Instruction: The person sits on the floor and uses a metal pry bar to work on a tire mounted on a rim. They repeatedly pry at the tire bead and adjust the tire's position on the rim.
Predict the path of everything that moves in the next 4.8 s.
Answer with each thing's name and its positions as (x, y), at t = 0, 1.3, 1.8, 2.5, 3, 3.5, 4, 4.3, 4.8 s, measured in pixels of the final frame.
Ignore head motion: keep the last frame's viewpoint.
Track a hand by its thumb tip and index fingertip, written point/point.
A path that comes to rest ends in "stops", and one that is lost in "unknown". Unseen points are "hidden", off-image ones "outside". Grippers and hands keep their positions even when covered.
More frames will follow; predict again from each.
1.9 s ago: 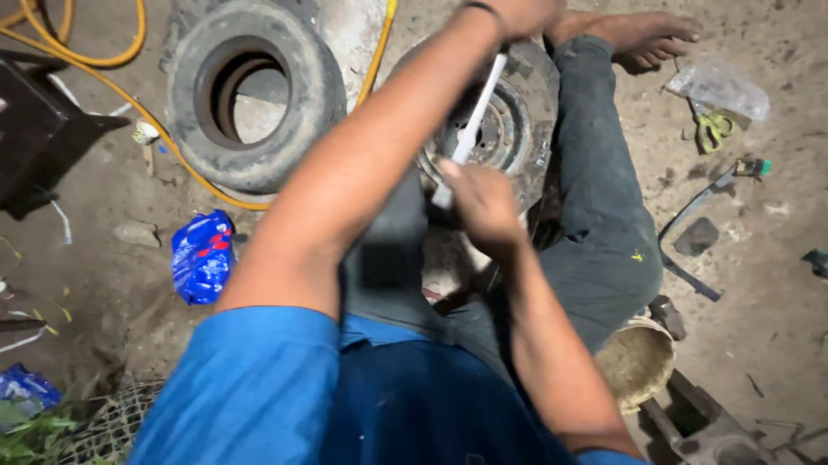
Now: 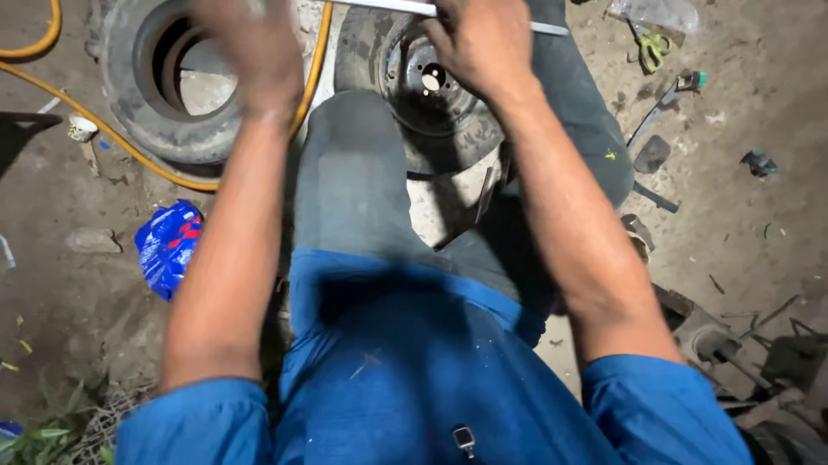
metal T-handle wrench bar: (417, 9) (441, 31) outside outside (390, 20) outside (419, 30) (401, 11) outside
left hand: outside outside outside outside (399, 35)/(395, 46) outside outside (467, 9)/outside outside
right hand: (421, 30)/(434, 10) (440, 50)/(458, 25) outside outside outside (433, 146)/(435, 136) (438, 148)/(444, 145) (437, 152)/(446, 148) (433, 157)/(443, 151)

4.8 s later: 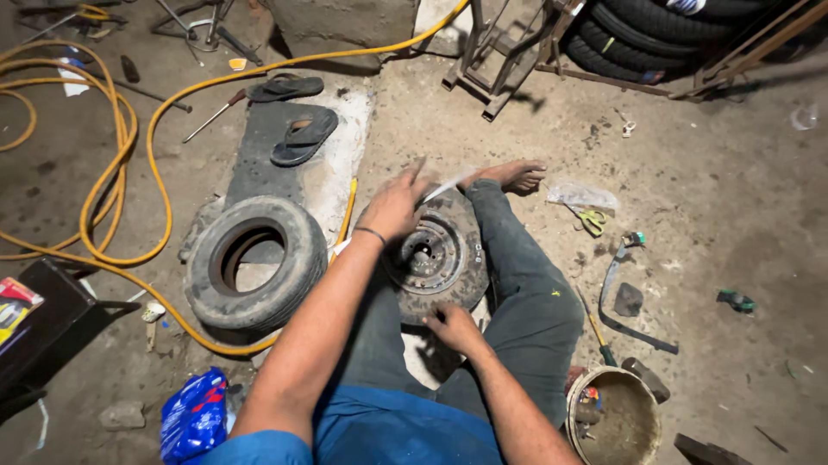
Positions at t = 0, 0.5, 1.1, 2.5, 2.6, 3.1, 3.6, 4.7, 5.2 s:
metal T-handle wrench bar: (401, 211) (414, 242) (403, 206) (362, 213) (378, 229) (410, 202) (398, 216) (389, 237) (388, 230)
left hand: (424, 209)/(432, 173) (437, 218)/(430, 188) (404, 214)/(409, 187) (375, 203)/(333, 179) (384, 212)/(356, 172) (404, 216)/(416, 198) (354, 156)/(355, 154) (363, 254)/(345, 245) unknown
right hand: (424, 320)/(433, 315) (424, 323)/(434, 317) (411, 328)/(422, 322) (413, 333)/(422, 326) (415, 326)/(423, 319) (469, 239)/(482, 232) (430, 235)/(445, 242) unknown

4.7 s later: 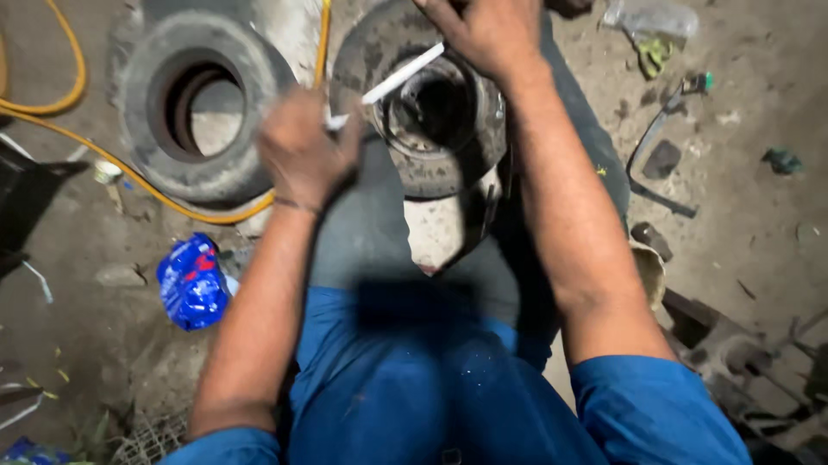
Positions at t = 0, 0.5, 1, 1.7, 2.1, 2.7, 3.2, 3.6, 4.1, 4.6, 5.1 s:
metal T-handle wrench bar: (399, 78) (395, 64) (404, 83) (421, 125) (409, 116) (406, 116) (410, 117) (434, 103) (428, 125) (442, 109) (417, 135)

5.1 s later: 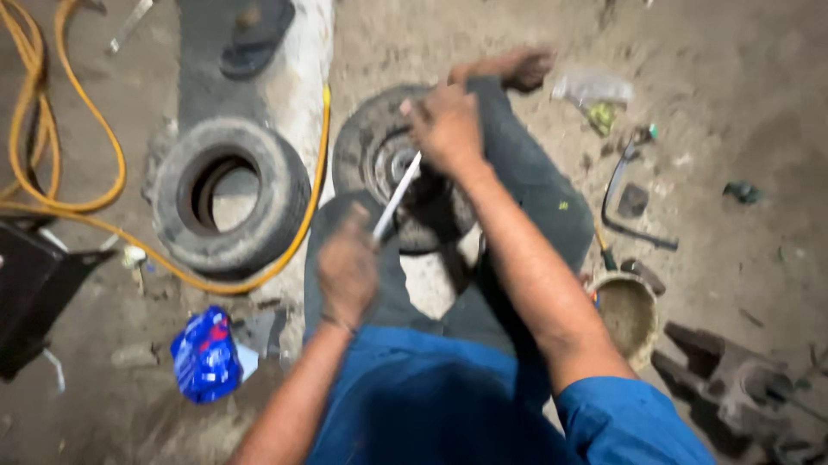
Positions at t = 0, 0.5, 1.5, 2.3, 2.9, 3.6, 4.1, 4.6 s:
metal T-handle wrench bar: (401, 191) (400, 164) (464, 184) (471, 203) (446, 199) (422, 165) (450, 185) (432, 175)
right hand: (413, 114)/(428, 117) (402, 230)/(425, 248) (471, 227)/(468, 240) (462, 243)/(458, 255) (411, 272)/(409, 259) (405, 273)/(404, 264) (408, 273)/(408, 261) (407, 266)/(405, 244)

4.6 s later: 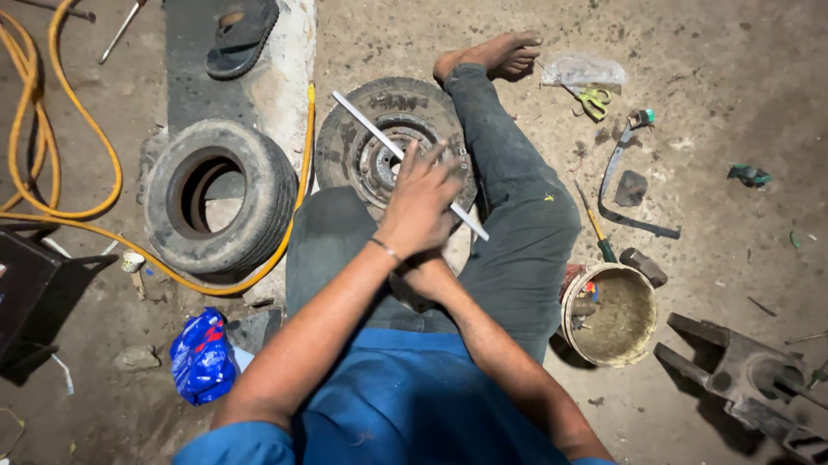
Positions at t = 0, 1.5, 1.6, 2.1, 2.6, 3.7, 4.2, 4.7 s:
metal T-handle wrench bar: (410, 165) (409, 178) (393, 164) (431, 165) (433, 190) (422, 191) (414, 181) (413, 151)
left hand: (447, 205)/(454, 195) (440, 193)/(455, 155) (432, 177)/(429, 140) (450, 170)/(449, 121) (455, 171)/(436, 121) (463, 172)/(455, 144) (462, 187)/(448, 167) (403, 162)/(421, 138)
right hand: (394, 260)/(392, 238) (395, 265)/(399, 261) (393, 263)/(393, 243) (395, 261)/(398, 254) (401, 261)/(400, 245) (394, 261)/(403, 255) (386, 262)/(385, 248) (374, 268)/(386, 265)

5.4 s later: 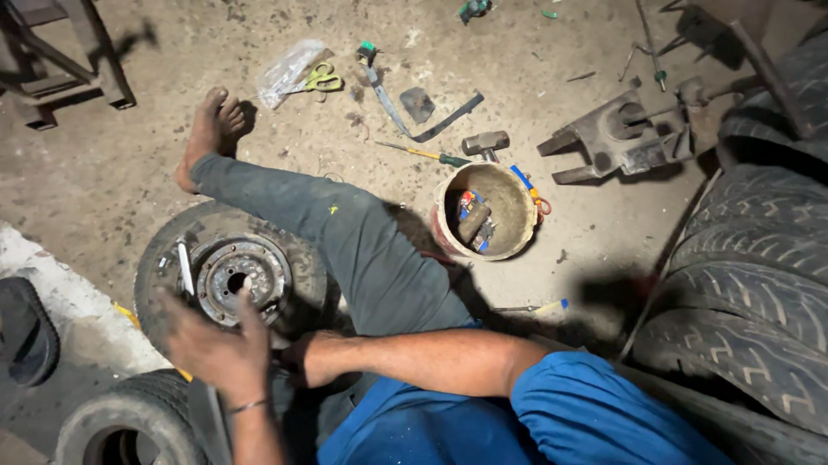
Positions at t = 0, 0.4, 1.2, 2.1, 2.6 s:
metal T-handle wrench bar: (201, 329) (205, 306) (218, 310) (207, 314) (204, 324)
left hand: (223, 294)/(151, 296) (220, 289)/(162, 285) (215, 290)/(189, 290) (251, 292)/(229, 313) (179, 251)/(134, 226)
right hand: (296, 383)/(291, 365) (304, 373)/(312, 359) (301, 373)/(305, 356) (296, 357)/(302, 347) (215, 385)/(228, 388)

